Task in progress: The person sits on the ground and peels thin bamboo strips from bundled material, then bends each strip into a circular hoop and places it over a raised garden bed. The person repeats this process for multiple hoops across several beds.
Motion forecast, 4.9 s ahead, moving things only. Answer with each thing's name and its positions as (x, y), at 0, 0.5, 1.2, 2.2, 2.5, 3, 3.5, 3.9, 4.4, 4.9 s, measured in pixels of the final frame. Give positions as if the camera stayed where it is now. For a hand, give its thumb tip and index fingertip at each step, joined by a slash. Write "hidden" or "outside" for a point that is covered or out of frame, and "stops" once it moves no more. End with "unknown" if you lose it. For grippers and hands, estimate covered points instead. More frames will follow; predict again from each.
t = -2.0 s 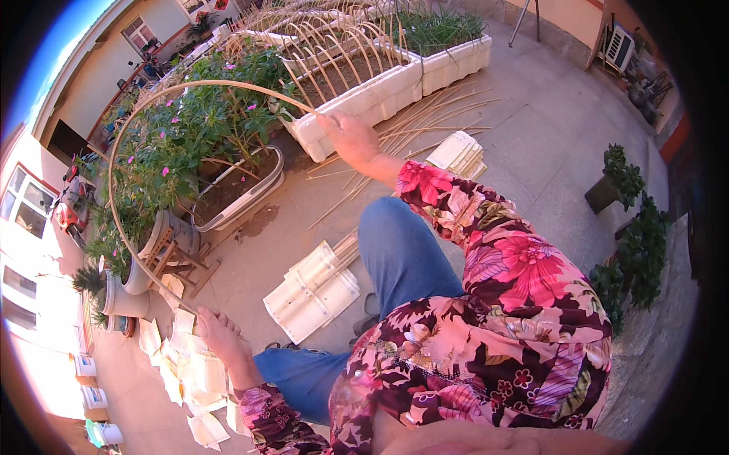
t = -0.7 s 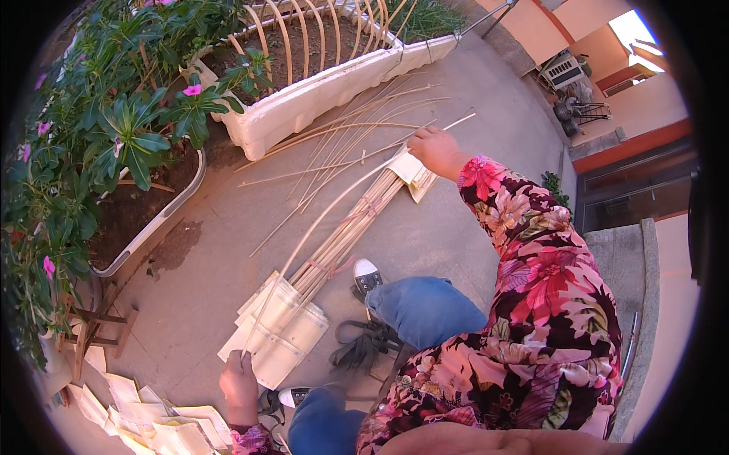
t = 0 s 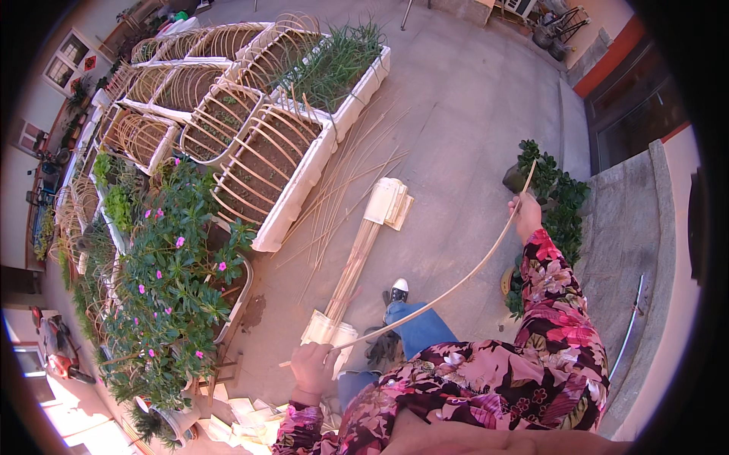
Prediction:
thin bamboo strip: (436, 301) (444, 207) (473, 83) (407, 21) (403, 8) (352, 8) (337, 20) (335, 17) (324, 30) (323, 44)
left hand: (337, 352)/(331, 352) (278, 227)/(258, 241) (352, 106)/(321, 105) (387, 107)/(385, 110) (373, 76)/(371, 78) (351, 72)/(352, 71) (343, 85)/(343, 82) (340, 83)/(340, 81) (337, 93)/(335, 91) (338, 101)/(338, 100)
right hand: (524, 195)/(521, 191) (527, 132)/(530, 124) (523, 38)/(526, 35) outside outside (295, 21)/(293, 24) (290, 45)/(288, 49) (289, 47)/(290, 54) (282, 59)/(283, 60) (283, 74)/(284, 71)

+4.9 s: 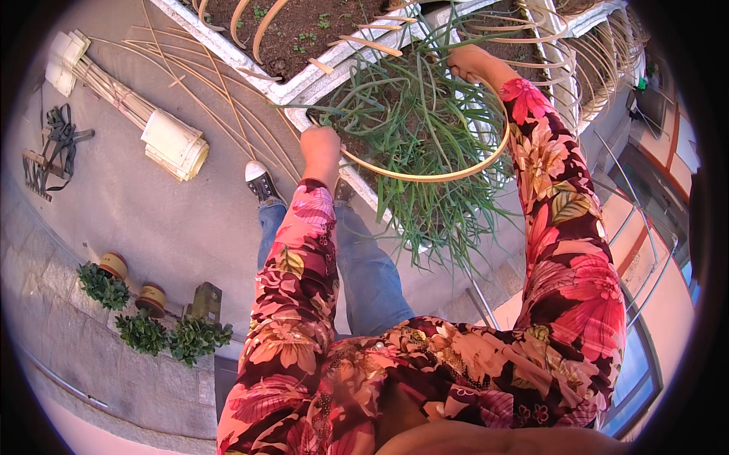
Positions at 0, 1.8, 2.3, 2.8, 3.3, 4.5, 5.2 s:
thin bamboo strip: (464, 173) (430, 83) (418, 104) stops
thin bamboo strip: hidden hidden (197, 105) (180, 108) (67, 225) (457, 396) (524, 303)
left hand: (328, 133)/(334, 135) (300, 176)/(303, 176) (264, 154)/(258, 160) (250, 148)/(256, 149) (197, 295)/(206, 297) (299, 262)/(296, 256) (391, 202)/(396, 202)
right hand: (450, 65)/(456, 72) (470, 58)/(463, 57) (354, 218)/(350, 203) (322, 223)/(317, 212) (204, 221)/(215, 192) (555, 263)/(557, 253) (531, 156)/(518, 143)

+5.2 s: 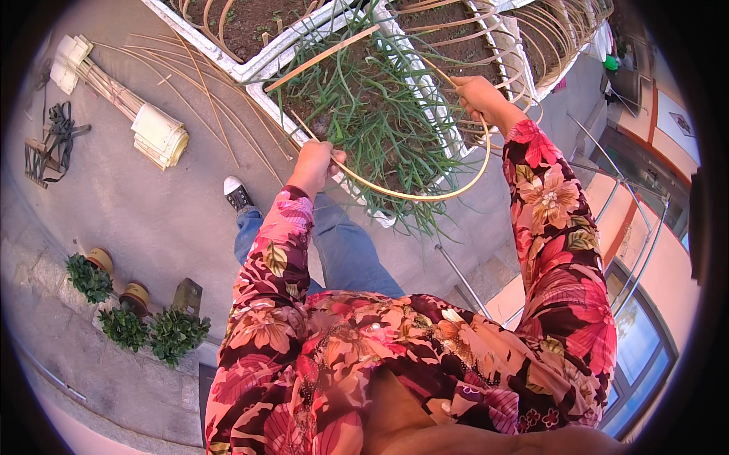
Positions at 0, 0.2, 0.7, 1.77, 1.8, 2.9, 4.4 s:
thin bamboo strip: (453, 195) (447, 178) (449, 165) (398, 103) (397, 104) (348, 87) (353, 87)
left hand: (329, 147)/(334, 147) (326, 147)/(329, 148) (322, 140)/(326, 141) (292, 115)/(293, 113) (291, 116)/(292, 113) (289, 107)/(309, 114) (242, 194)/(249, 192)
right hand: (460, 88)/(447, 82) (442, 72)/(425, 66) (436, 63)/(433, 74) (413, 47)/(413, 49) (409, 46)/(410, 48) (385, 39)/(383, 35) (228, 137)/(230, 130)

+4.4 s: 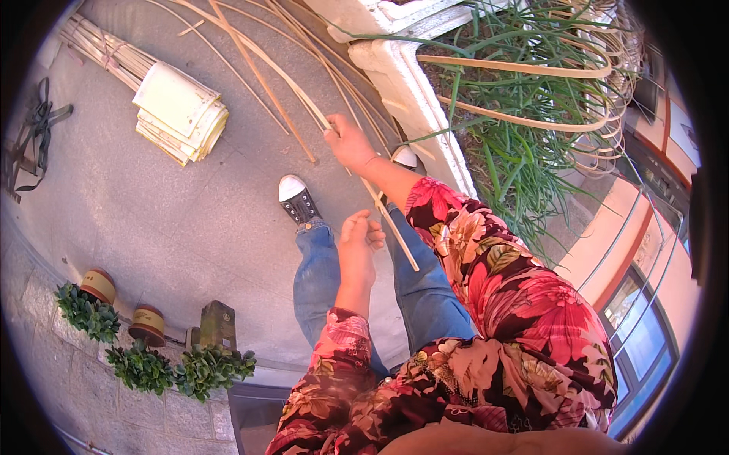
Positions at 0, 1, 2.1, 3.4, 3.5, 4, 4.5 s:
thin bamboo strip: (262, 55) (417, 392) (507, 339) (554, 244) (556, 243) (566, 237) (554, 192)
left hand: (360, 219)/(367, 214) outside (411, 291)/(405, 270) (476, 186)/(481, 189) (484, 183)/(484, 181) (489, 183)/(493, 186) (452, 140)/(457, 144)
right hand: (326, 127)/(327, 117) (383, 213)/(379, 210) (595, 191)/(589, 172) (555, 107)/(553, 106) (544, 96)/(545, 99) (542, 84)/(542, 86) (552, 77)/(549, 85)

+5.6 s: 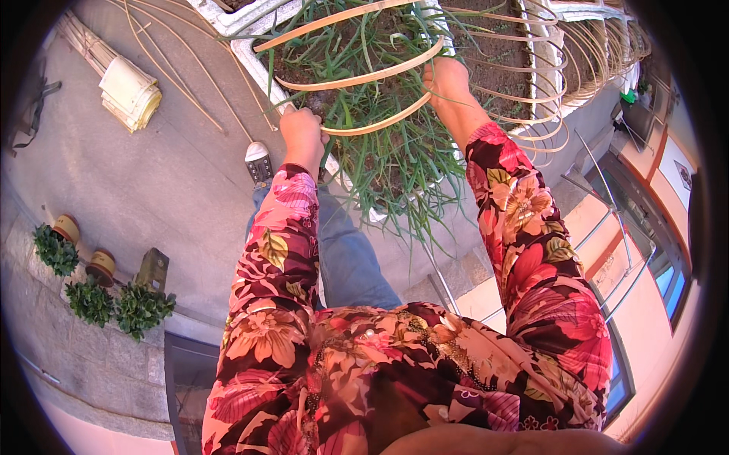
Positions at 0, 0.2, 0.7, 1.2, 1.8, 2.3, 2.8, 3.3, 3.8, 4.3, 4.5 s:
thin bamboo strip: (393, 119) (385, 115) (390, 112) (383, 101) stops
thin bamboo strip: hidden hidden hidden hidden (248, 85) (248, 85) (244, 76) (183, 106) (112, 152) (277, 339) (340, 363)
left hand: (309, 114)/(305, 110) (303, 111)/(302, 108) (322, 108)/(329, 118) (312, 145)/(311, 134) (277, 213)/(281, 207) (266, 215)/(273, 210) (266, 214)/(272, 210) (247, 214)/(253, 208) (184, 234)/(193, 234) (195, 326)/(192, 328) (198, 316)/(191, 314)
right hand: (431, 57)/(425, 60) (426, 57)/(425, 59) (436, 69)/(433, 70) (418, 118)/(417, 107) (268, 154)/(273, 150) (266, 111)/(276, 105) (265, 120)/(274, 114) (232, 194)/(234, 198) (216, 290)/(222, 285) (358, 356)/(234, 344) (518, 310)/(507, 282)

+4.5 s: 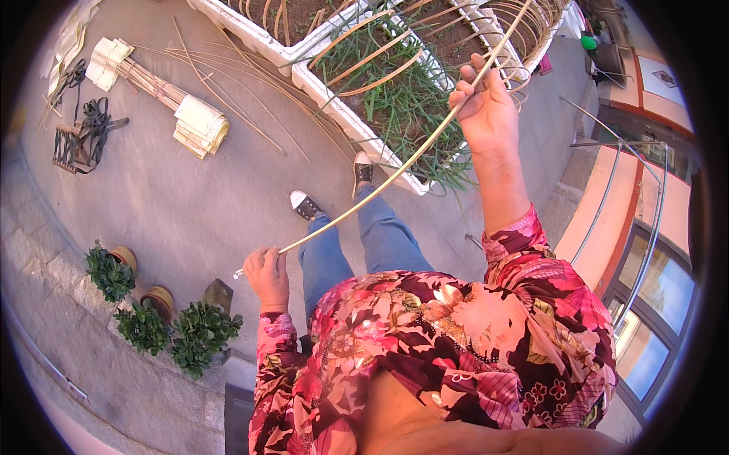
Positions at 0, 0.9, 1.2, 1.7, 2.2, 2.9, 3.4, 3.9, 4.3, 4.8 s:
thin bamboo strip: (419, 154) (474, 166) (494, 187) (497, 156) (496, 141) (454, 112) (445, 99) (437, 94) (416, 91) (407, 90)
left hand: (280, 256)/(273, 251) (336, 194)/(309, 199) (361, 168)/(337, 162) (379, 130)/(373, 124) (379, 122)/(376, 117) (357, 119)/(357, 115) (359, 108)/(357, 113) (379, 111)/(386, 114) (368, 114)/(371, 113) (358, 110)/(365, 114)
right hand: (496, 72)/(474, 59) (548, 118)/(550, 114) (522, 103)/(517, 97) (470, 78)/(467, 76) (477, 78)/(473, 76) (448, 65)/(443, 65) (432, 50)/(432, 56) (447, 62)/(446, 61) (437, 57)/(427, 61) (427, 54)/(415, 54)

